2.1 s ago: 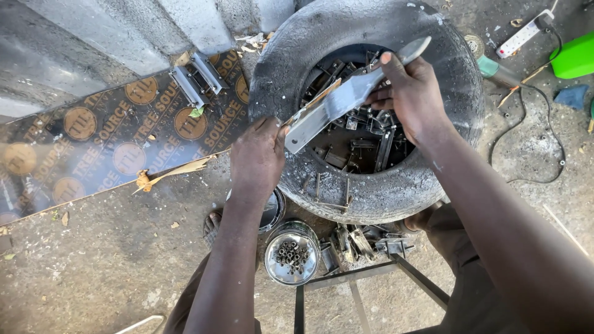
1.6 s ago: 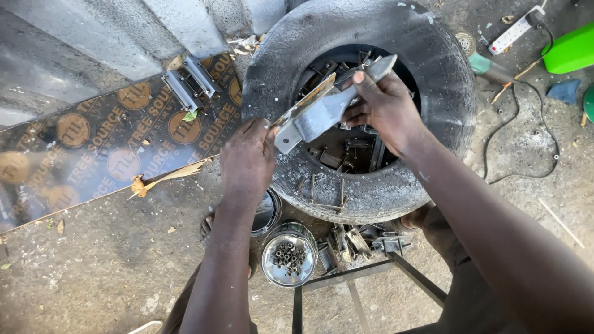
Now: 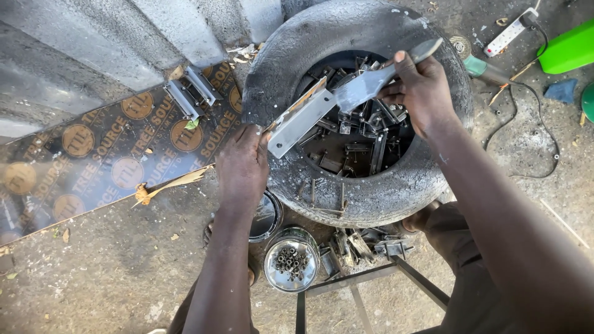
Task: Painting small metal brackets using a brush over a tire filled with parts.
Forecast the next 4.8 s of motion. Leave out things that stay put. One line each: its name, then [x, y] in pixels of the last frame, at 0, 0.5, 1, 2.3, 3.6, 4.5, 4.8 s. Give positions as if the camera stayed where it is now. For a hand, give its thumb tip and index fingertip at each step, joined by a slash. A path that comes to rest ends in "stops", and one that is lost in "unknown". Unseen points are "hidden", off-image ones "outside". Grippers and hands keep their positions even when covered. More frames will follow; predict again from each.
grey paint brush: [383, 77] [373, 85] [361, 94] [344, 103] [346, 84] [370, 67] [337, 95]
right hand: [399, 56]/[387, 71] [392, 62]/[380, 75] [384, 65]/[371, 79] [358, 87]/[345, 96] [363, 85]/[354, 73] [356, 95]/[350, 86] [341, 104]/[333, 93]

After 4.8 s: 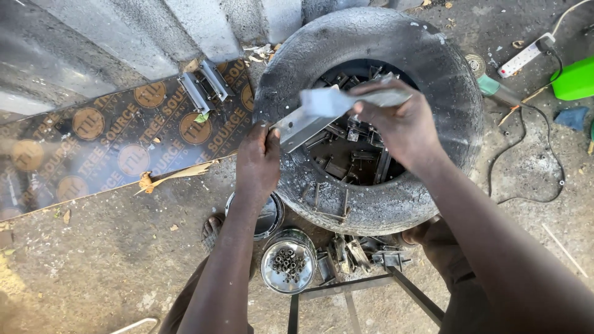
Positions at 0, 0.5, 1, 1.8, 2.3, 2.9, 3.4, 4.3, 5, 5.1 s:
grey metal angle bracket: [307, 122] [303, 125] [305, 125] [306, 117] [305, 116] [311, 120] [318, 118] [315, 106] [305, 117] [306, 117]
grey paint brush: [353, 99] [350, 107] [353, 110] [398, 85] [399, 89] [389, 89] [378, 94] [333, 118] [366, 89] [390, 80]
left hand: [270, 131]/[275, 128] [269, 133]/[277, 124] [266, 132]/[274, 123] [265, 127]/[270, 124] [265, 126]/[272, 128] [270, 130]/[278, 131] [278, 130]/[286, 132] [270, 126]/[278, 126] stops
right hand: [356, 108]/[349, 96] [354, 117]/[351, 107] [363, 121]/[358, 109] [405, 98]/[399, 87] [407, 100]/[398, 87] [392, 105]/[387, 93] [378, 105]/[375, 93] [343, 124]/[336, 112] [370, 101]/[369, 86] [389, 92]/[390, 77]

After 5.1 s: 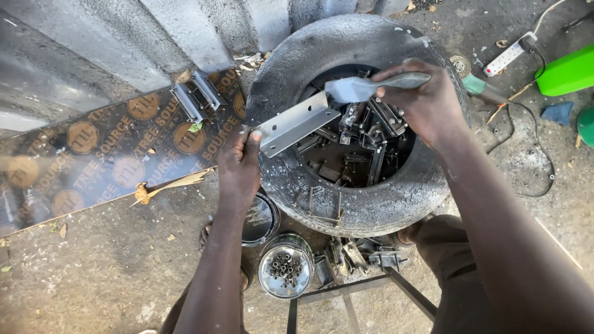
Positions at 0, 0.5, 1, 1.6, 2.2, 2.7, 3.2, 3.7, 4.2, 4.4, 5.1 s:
grey metal angle bracket: [296, 124] [297, 125] [299, 130] [299, 125] [292, 131] [295, 133] [260, 127] [150, 119] [174, 118] [173, 109] [101, 143]
grey paint brush: [374, 86] [404, 71] [336, 111] [361, 87] [345, 119] [368, 101] [364, 89] [298, 120] [319, 184] [312, 176] [253, 211]
left hand: [258, 138]/[266, 135] [256, 131]/[263, 140] [265, 135]/[274, 144] [257, 135]/[264, 148] [252, 133]/[256, 148] [254, 133]/[257, 142] [219, 134]/[217, 155] [159, 172]/[157, 174] [177, 156]/[177, 160] [177, 159]/[174, 164] [112, 184]/[112, 192]
right hand: [374, 98]/[374, 83] [407, 78]/[407, 66] [342, 116]/[340, 108] [366, 99]/[368, 82] [353, 129]/[342, 123] [373, 113]/[367, 103] [365, 92]/[363, 84] [300, 118]/[300, 114] [318, 170]/[324, 166] [311, 163]/[319, 163] [256, 210]/[258, 205]

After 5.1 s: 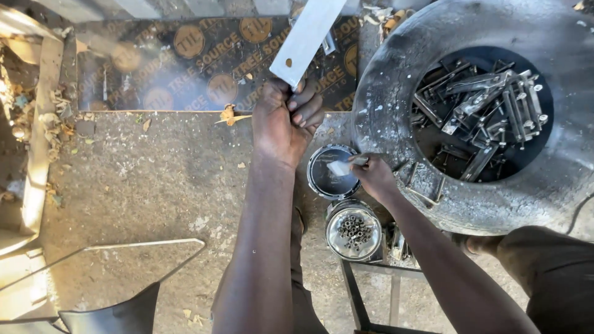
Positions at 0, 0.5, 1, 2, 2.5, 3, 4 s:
grey metal angle bracket: [310, 32] [281, 48] [334, 21] [498, 70] [486, 84] stops
grey paint brush: [349, 165] [336, 166] [377, 144] [565, 76] [567, 73] outside outside
left hand: [295, 82]/[294, 89] [273, 88]/[273, 95] [309, 84]/[308, 93] [432, 118]/[433, 118] [437, 116]/[438, 117] [434, 115]/[431, 115] [439, 113]/[437, 115]
right hand: [355, 165]/[353, 162] [331, 166]/[334, 165] [392, 142]/[386, 142] outside outside outside outside

